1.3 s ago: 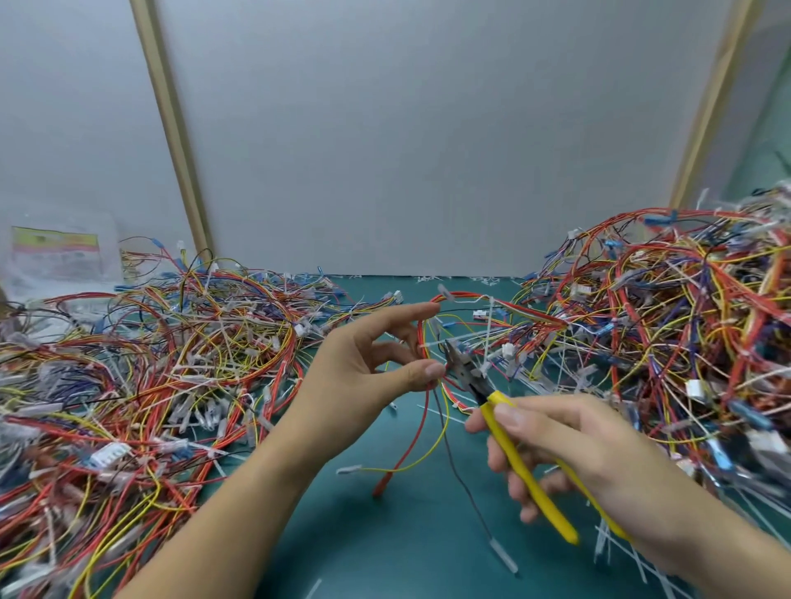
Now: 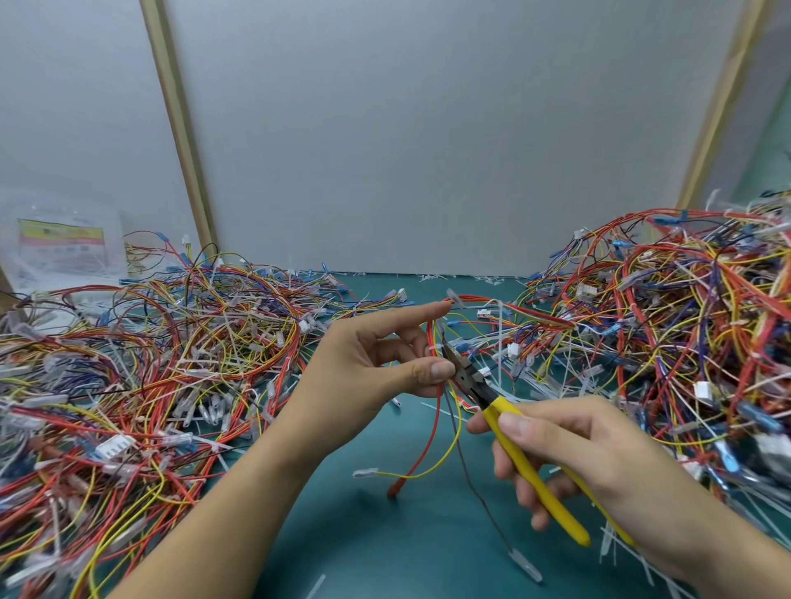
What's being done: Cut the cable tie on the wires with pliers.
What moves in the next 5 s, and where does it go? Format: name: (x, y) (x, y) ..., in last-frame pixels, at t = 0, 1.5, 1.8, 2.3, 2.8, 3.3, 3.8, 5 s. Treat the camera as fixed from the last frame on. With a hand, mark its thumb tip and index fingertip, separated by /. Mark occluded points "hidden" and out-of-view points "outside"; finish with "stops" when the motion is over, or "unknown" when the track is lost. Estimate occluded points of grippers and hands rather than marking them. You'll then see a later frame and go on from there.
yellow-handled pliers: (514, 422) (578, 377) (529, 397) (524, 405) (539, 391) (527, 399) (516, 439) (520, 444)
red and yellow wire harness: (436, 348) (528, 395) (487, 411) (473, 407) (476, 401) (436, 357) stops
left hand: (448, 372)/(452, 306) (486, 499)/(527, 455) (490, 393)/(484, 432) (479, 432)/(471, 433) (475, 441)/(494, 374) (455, 385)/(469, 322) (456, 397)/(456, 325) (458, 399)/(461, 323)
right hand: (497, 423)/(482, 460) (547, 383)/(534, 376) (495, 416)/(494, 401) (488, 426)/(496, 392) (496, 414)/(514, 375) (527, 381)/(493, 396) (506, 407)/(486, 454) (502, 405)/(482, 457)

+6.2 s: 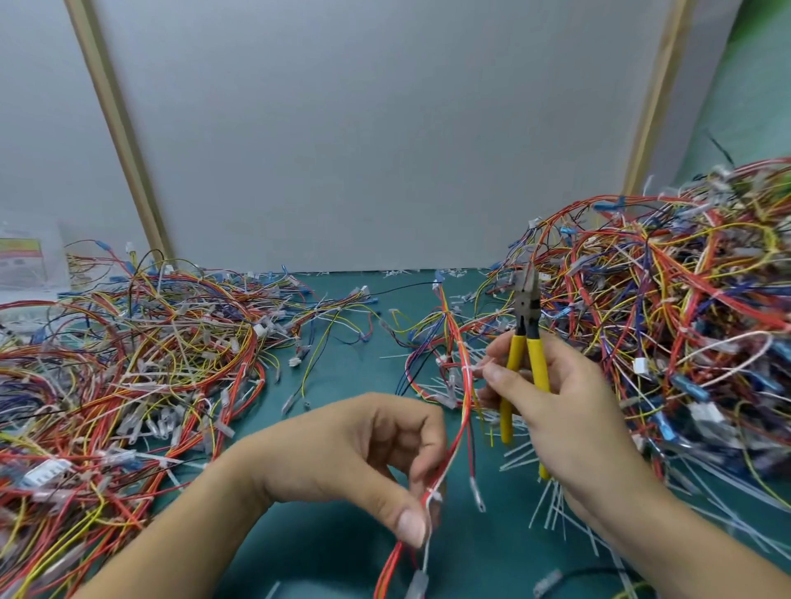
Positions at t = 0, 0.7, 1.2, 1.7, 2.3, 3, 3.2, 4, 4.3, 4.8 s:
yellow-handled pliers: (526, 362) (496, 371) (492, 374) (503, 371) (470, 422) (468, 425) (470, 426) (511, 378) (513, 373) (490, 387)
red and yellow wire harness: (466, 401) (433, 402) (423, 412) (428, 404) (398, 367) (403, 369) (405, 369) (406, 369) (439, 398) (430, 426)
left hand: (442, 529)/(424, 465) (449, 420)/(458, 378) (435, 406)/(433, 408) (438, 424)/(440, 391) (411, 379)/(399, 289) (412, 383)/(399, 288) (413, 384)/(400, 289) (416, 389)/(415, 310) (439, 434)/(454, 360) (442, 405)/(446, 406)
right hand: (484, 365)/(489, 359) (448, 390)/(455, 375) (442, 392)/(453, 376) (453, 389)/(461, 376) (452, 390)/(441, 444) (442, 391)/(437, 452) (446, 392)/(437, 452) (474, 369)/(469, 391) (480, 375)/(469, 372) (457, 402)/(459, 399)

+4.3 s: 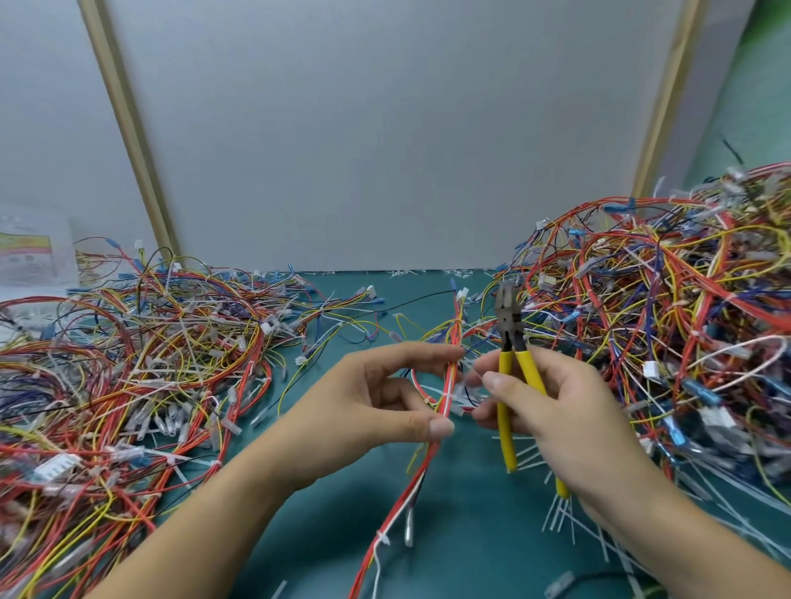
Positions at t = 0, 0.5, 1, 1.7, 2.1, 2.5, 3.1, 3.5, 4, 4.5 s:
yellow-handled pliers: (520, 374) (498, 388) (501, 388) (521, 373) (479, 421) (477, 423) (478, 425) (484, 423) (519, 381) (517, 382)
red and yellow wire harness: (446, 398) (437, 426) (435, 433) (418, 414) (415, 401) (420, 406) (422, 409) (421, 409) (448, 415) (443, 418)
left hand: (446, 434)/(461, 360) (450, 405)/(453, 406) (452, 416)/(452, 412) (428, 396)/(429, 324) (425, 382)/(410, 292) (429, 389)/(417, 297) (432, 393)/(421, 301) (433, 394)/(419, 300) (461, 449)/(465, 356) (412, 372)/(420, 331)
right hand: (487, 376)/(476, 372) (464, 402)/(467, 399) (469, 404)/(471, 401) (485, 344)/(479, 357) (457, 394)/(454, 445) (454, 394)/(449, 449) (454, 396)/(452, 453) (460, 387)/(467, 451) (480, 369)/(477, 370) (483, 368)/(480, 383)

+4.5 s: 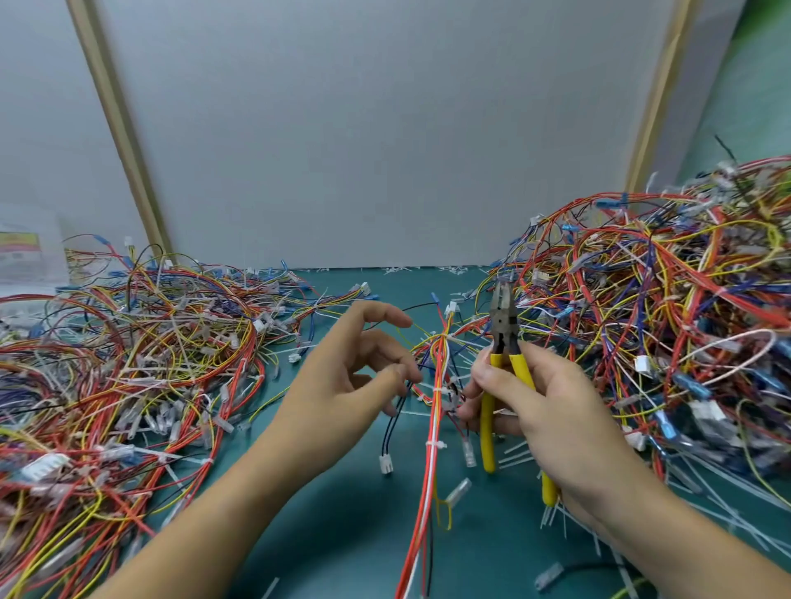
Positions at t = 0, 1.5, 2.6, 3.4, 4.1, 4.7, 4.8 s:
yellow-handled pliers: (510, 377) (505, 377) (498, 381) (494, 391) (498, 396) (527, 364) (527, 363)
red and yellow wire harness: (436, 414) (426, 415) (383, 394) (393, 402) (395, 403) (411, 401) (415, 406)
left hand: (405, 368)/(412, 327) (405, 347)/(402, 355) (385, 343)/(391, 328) (398, 349)/(405, 337) (400, 349)/(406, 341) (414, 369)/(413, 354) (421, 376)/(419, 360)
right hand: (476, 363)/(473, 378) (465, 364)/(465, 372) (458, 382)/(479, 382) (451, 396)/(472, 379) (453, 400)/(495, 400) (483, 352)/(477, 346) (486, 350)/(479, 330)

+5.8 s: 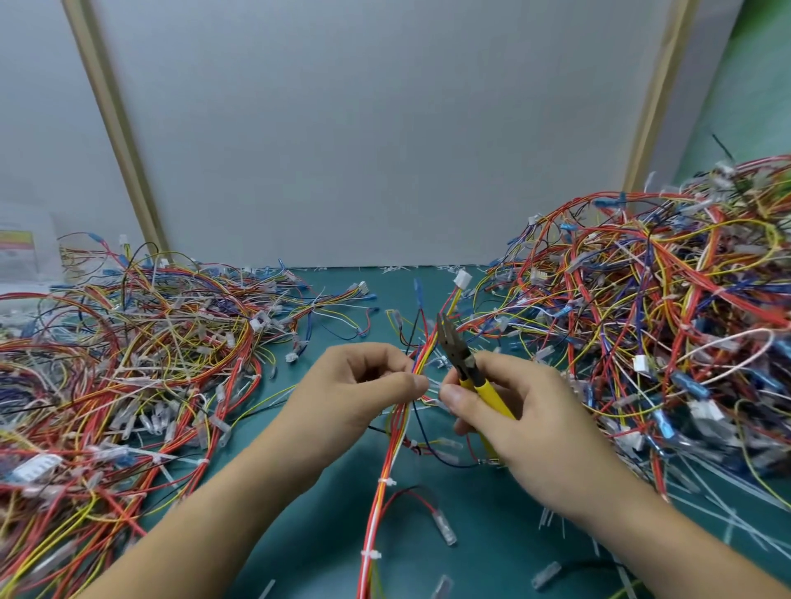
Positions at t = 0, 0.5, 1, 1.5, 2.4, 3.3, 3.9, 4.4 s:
yellow-handled pliers: (486, 395) (499, 385) (487, 405) (487, 414) (488, 419) (499, 416) (512, 384) (546, 363)
red and yellow wire harness: (398, 432) (421, 429) (405, 395) (417, 405) (424, 414) (423, 415) (452, 434) (492, 416)
left hand: (434, 388)/(418, 396) (429, 391)/(440, 392) (396, 346)/(399, 317) (411, 358)/(414, 318) (419, 366)/(423, 326) (423, 367)/(424, 331) (449, 397)/(454, 372) (381, 359)/(383, 388)
right hand: (441, 386)/(443, 398) (457, 376)/(456, 384) (457, 383)/(452, 423) (436, 398)/(454, 431) (441, 396)/(462, 437) (446, 387)/(472, 438) (457, 380)/(460, 377) (502, 336)/(502, 341)

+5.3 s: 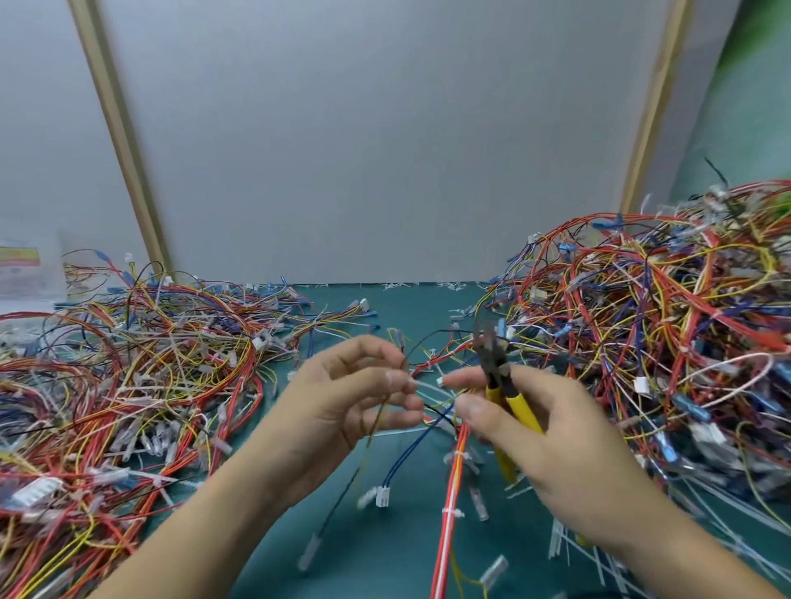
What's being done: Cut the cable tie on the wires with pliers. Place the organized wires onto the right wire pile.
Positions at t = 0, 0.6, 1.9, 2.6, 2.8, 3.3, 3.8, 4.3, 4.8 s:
yellow-handled pliers: (510, 404) (495, 422) (491, 444) (492, 446) (496, 449) (507, 426) (533, 394) (450, 462) (507, 588)
red and yellow wire harness: (460, 445) (439, 456) (446, 464) (448, 465) (448, 466) (454, 445) (302, 420) (291, 389) (400, 308)
left hand: (408, 388)/(405, 366) (423, 416)/(419, 380) (424, 393)/(412, 309) (432, 400)/(420, 316) (435, 404)/(422, 318) (456, 413)/(425, 367) (340, 339)/(350, 328) (307, 306)/(330, 278) (432, 234)/(434, 126)
right hand: (457, 394)/(447, 388) (443, 415)/(457, 434) (443, 417)/(455, 451) (436, 421)/(471, 458) (435, 422)/(477, 466) (464, 385)/(478, 428) (493, 345)/(482, 377) (424, 471)/(423, 440) (393, 483)/(364, 419)

